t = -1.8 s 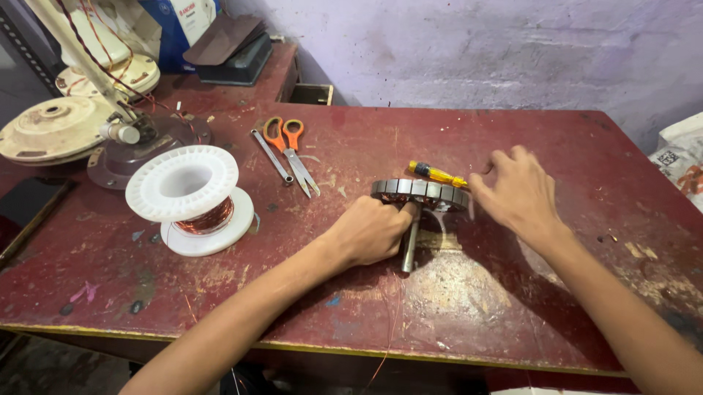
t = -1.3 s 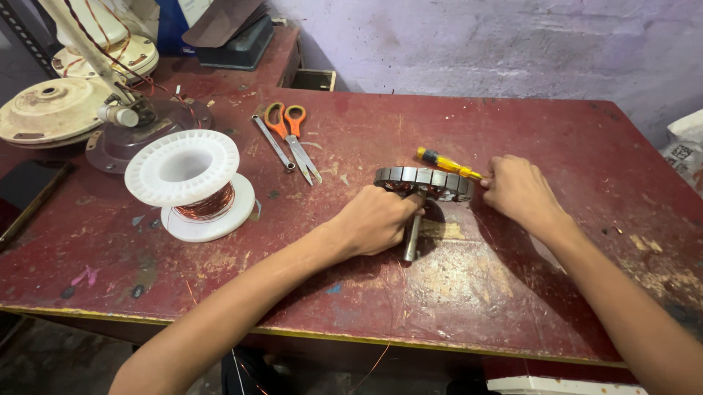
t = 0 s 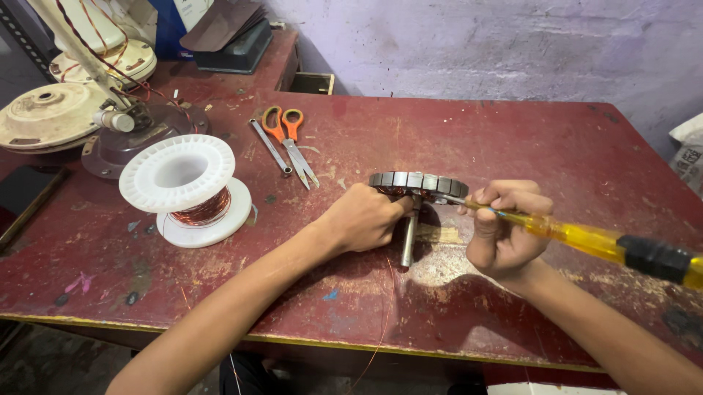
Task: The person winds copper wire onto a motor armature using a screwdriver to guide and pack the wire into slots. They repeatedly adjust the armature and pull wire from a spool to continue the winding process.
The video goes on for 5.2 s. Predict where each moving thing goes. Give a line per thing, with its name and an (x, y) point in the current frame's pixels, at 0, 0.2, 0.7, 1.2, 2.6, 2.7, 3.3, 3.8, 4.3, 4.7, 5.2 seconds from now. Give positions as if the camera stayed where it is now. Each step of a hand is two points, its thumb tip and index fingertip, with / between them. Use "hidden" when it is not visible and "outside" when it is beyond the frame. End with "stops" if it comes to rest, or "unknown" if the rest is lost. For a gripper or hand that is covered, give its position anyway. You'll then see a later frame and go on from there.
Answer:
yellow-handled screwdriver: (560, 232) (556, 230) (542, 204) (543, 221) (577, 247) (555, 267) (541, 229) (517, 276) (535, 267) (516, 239) (524, 229)
left hand: (398, 219)/(401, 208) (396, 222)/(401, 209) (393, 226)/(400, 211) (400, 226)/(404, 208) (406, 225)/(406, 216) (403, 226)/(404, 217) (414, 221)/(406, 218) (415, 221)/(406, 217) (410, 220)/(406, 216) (410, 226)/(409, 213) (417, 221)/(406, 219)
right hand: (483, 213)/(501, 204) (476, 210)/(493, 203) (454, 197)/(465, 196) (460, 199)/(467, 198) (493, 222)/(495, 209) (477, 229)/(483, 218) (463, 218)/(468, 209) (457, 224)/(463, 230) (460, 222)/(466, 221) (455, 213)/(459, 214) (457, 208)/(465, 208)

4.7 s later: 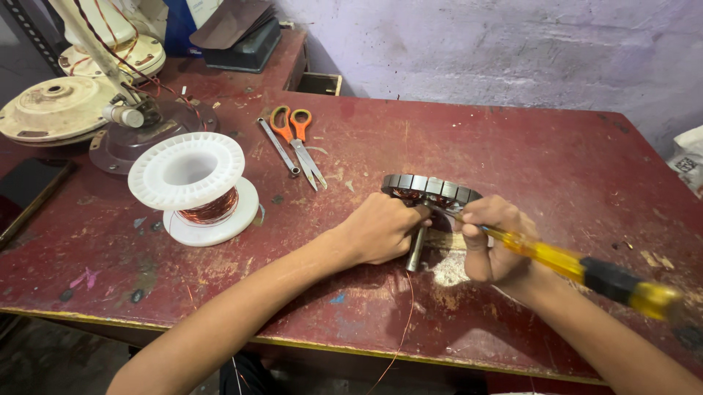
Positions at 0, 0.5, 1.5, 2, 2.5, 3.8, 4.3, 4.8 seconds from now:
yellow-handled screwdriver: (538, 251) (544, 241) (503, 290) (495, 282) (499, 278) (523, 270) (517, 270) (512, 288)
left hand: (420, 231)/(420, 219) (427, 227)/(416, 225) (427, 228)/(408, 248) (429, 234)/(409, 249) (421, 239)/(409, 243) (419, 226)/(397, 224) (422, 222)/(411, 217) (420, 225)/(394, 220)
right hand: (469, 221)/(473, 221) (472, 215)/(479, 216) (455, 246)/(449, 236) (454, 248)/(446, 236) (456, 243)/(451, 232) (466, 234)/(458, 230) (462, 242)/(452, 238) (464, 244)/(453, 237)

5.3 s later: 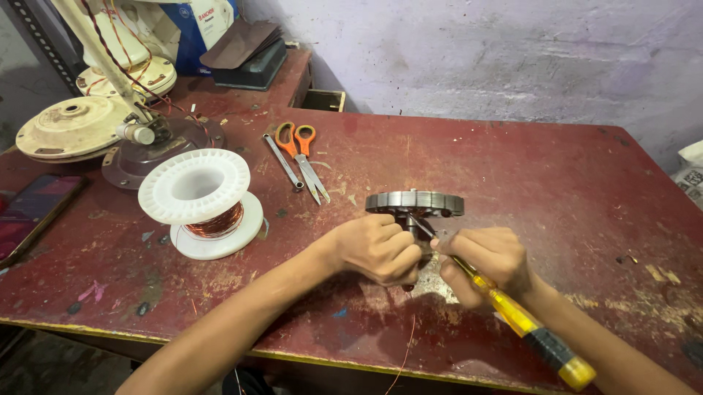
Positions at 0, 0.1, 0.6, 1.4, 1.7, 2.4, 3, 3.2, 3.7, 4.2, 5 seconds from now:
metal motor armature with shaft: (415, 206) (420, 206) (451, 216) (425, 205) stops
yellow-handled screwdriver: (500, 301) (519, 295) (567, 148) (523, 217) stops
left hand: (415, 258)/(391, 253) (419, 270)/(398, 258) (423, 278)/(404, 270) (418, 266)/(391, 262) (411, 223)/(398, 221) (409, 213)/(407, 192) (406, 218)/(414, 187) stops
right hand: (451, 255)/(443, 250) (465, 248)/(456, 251) (551, 164)/(556, 176) (463, 214)/(465, 196) (446, 220)/(455, 198) (443, 226)/(451, 192) (425, 220)/(440, 188) (424, 220)/(441, 189) (428, 224)/(440, 191) (425, 220)/(440, 191) (425, 214)/(443, 191)

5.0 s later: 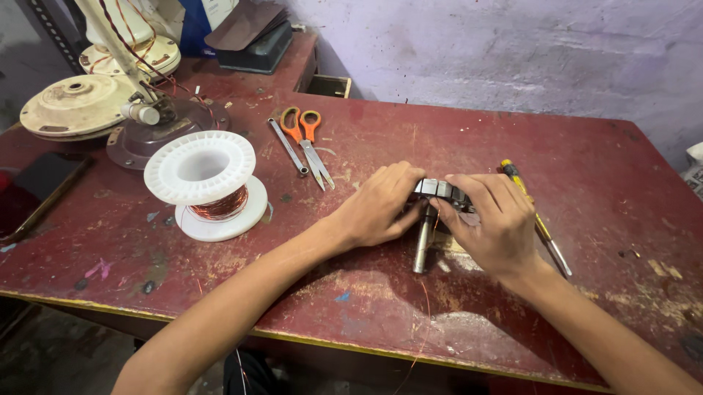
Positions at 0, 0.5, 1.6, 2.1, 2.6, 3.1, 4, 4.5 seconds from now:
left hand: (418, 207)/(422, 177) (415, 210)/(419, 178) (416, 213)/(413, 187) (415, 216)/(424, 199) stops
right hand: (434, 205)/(453, 182) (434, 203)/(453, 187) (438, 202)/(453, 187) (436, 211)/(460, 188) (438, 209)/(440, 198) (426, 234)/(427, 226) (432, 228)/(428, 233) (428, 224)/(442, 211)

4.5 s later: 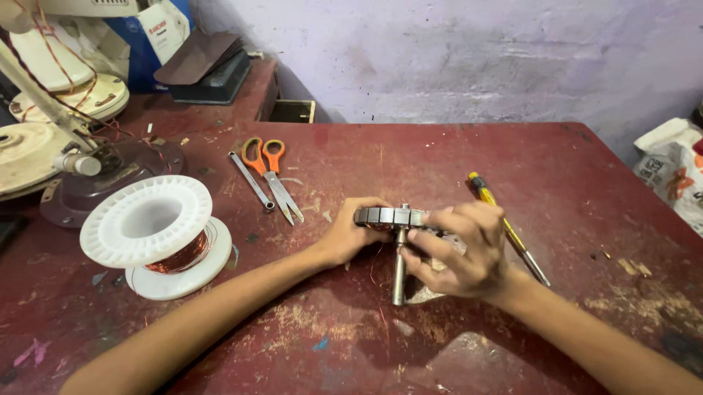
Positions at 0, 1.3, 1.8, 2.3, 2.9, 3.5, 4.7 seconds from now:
metal motor armature with shaft: (401, 222) (399, 221) (405, 224) (415, 228) (413, 224) (408, 220) (404, 224)
left hand: (386, 239)/(395, 218) (389, 240)/(392, 226) (393, 241)/(387, 182) (432, 234)/(406, 209) (415, 234)/(405, 201) (411, 228)/(388, 209) (296, 179)/(282, 149)
right hand: (404, 248)/(415, 235) (406, 231)/(409, 206) (421, 214)/(411, 209) (427, 175)/(420, 178) (420, 180)/(394, 165) (415, 200)/(416, 198) (444, 248)/(428, 216)

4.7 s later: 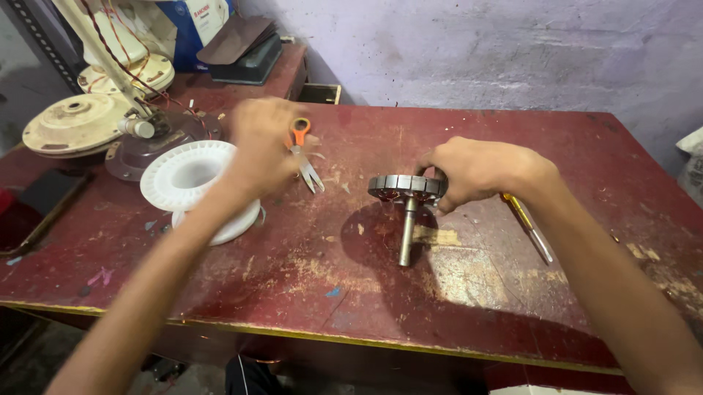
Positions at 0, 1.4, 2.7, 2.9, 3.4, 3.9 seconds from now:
metal motor armature with shaft: (409, 192) (404, 222) stops
white spool of copper wire: (200, 193) (344, 75) (280, 64) (284, 90) (327, 203) (279, 107)
left hand: (312, 144)/(300, 117) (319, 22)/(330, 43) outside outside/(254, 2) (359, 63)/(340, 138) (211, 58)/(246, 93)
right hand: (443, 214)/(431, 185) (385, 145)/(380, 98) (364, 197)/(401, 200) (382, 186)/(399, 189) (392, 137)/(384, 140) (354, 177)/(351, 178)

